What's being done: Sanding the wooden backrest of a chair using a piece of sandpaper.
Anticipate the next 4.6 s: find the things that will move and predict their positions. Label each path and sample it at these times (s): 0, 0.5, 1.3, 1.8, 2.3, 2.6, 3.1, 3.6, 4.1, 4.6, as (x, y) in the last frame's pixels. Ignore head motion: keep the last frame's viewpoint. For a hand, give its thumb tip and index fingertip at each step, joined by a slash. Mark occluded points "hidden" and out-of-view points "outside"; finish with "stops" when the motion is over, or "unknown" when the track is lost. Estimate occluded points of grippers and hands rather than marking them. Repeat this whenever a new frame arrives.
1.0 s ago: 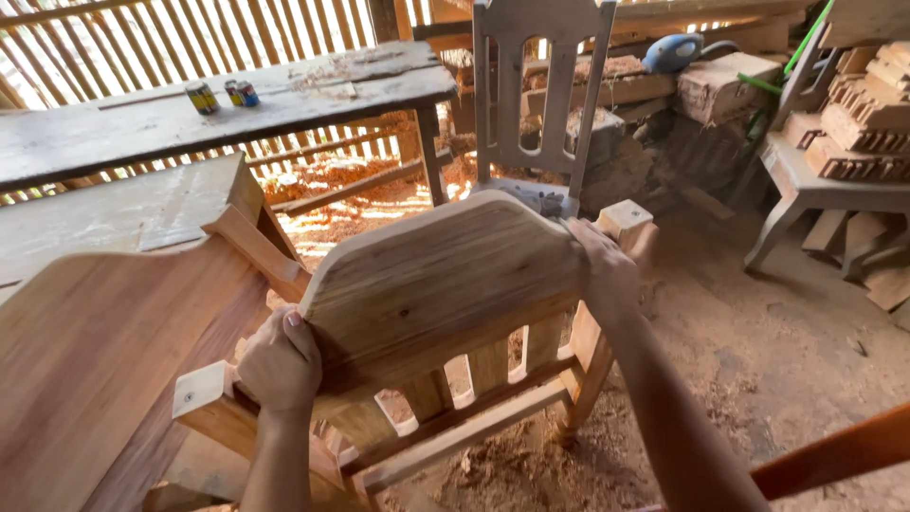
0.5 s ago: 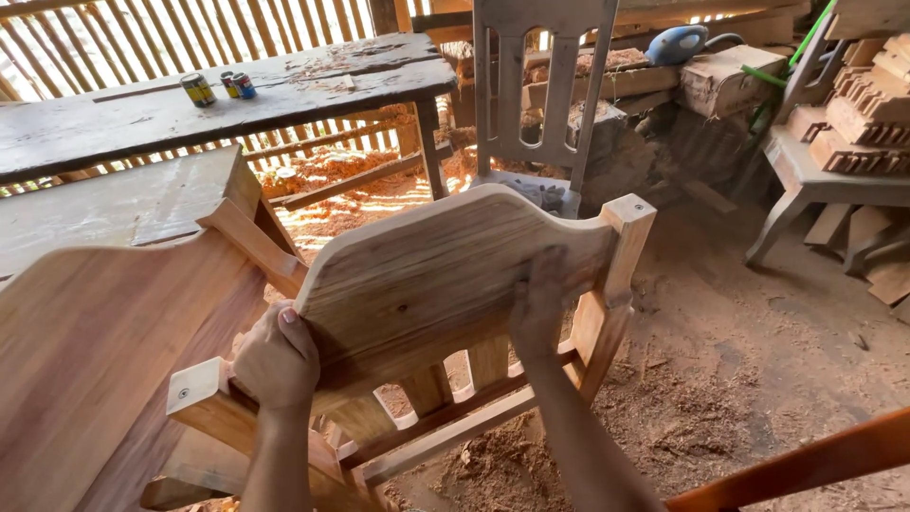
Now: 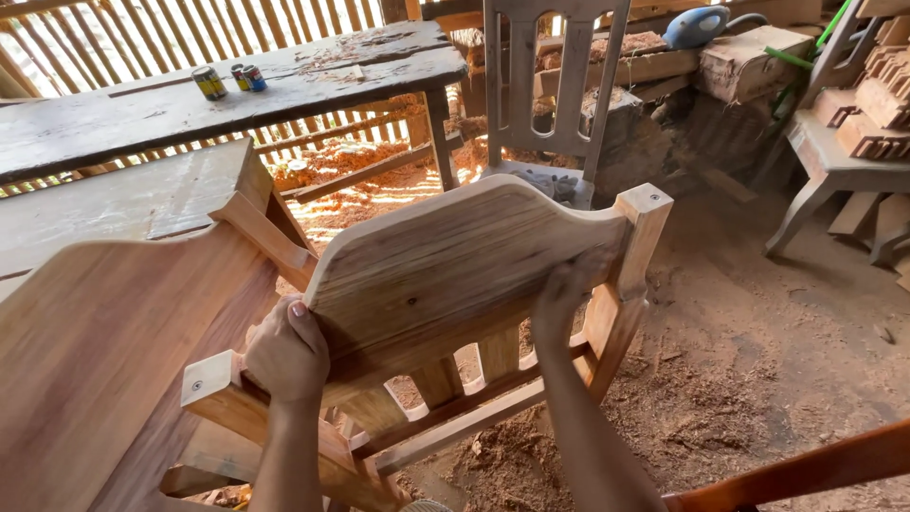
small dark piece of sandpaper: (587, 266) (597, 270) (412, 273) (374, 268) (373, 267) (439, 219) (431, 192) (338, 209) (334, 221) (283, 274)
left hand: (294, 302)/(302, 298) (294, 300)/(302, 298) (285, 306)/(292, 306) (341, 325)/(330, 295) (436, 303)/(403, 272) (483, 256)/(465, 218) (453, 241)/(440, 192) (349, 250)/(357, 205) (334, 266)/(345, 212) (306, 307)/(292, 268)
right hand: (553, 271)/(588, 251) (574, 263)/(605, 255) (398, 312)/(411, 264) (370, 310)/(364, 262) (560, 173)/(552, 184) (557, 179)/(534, 193) stops

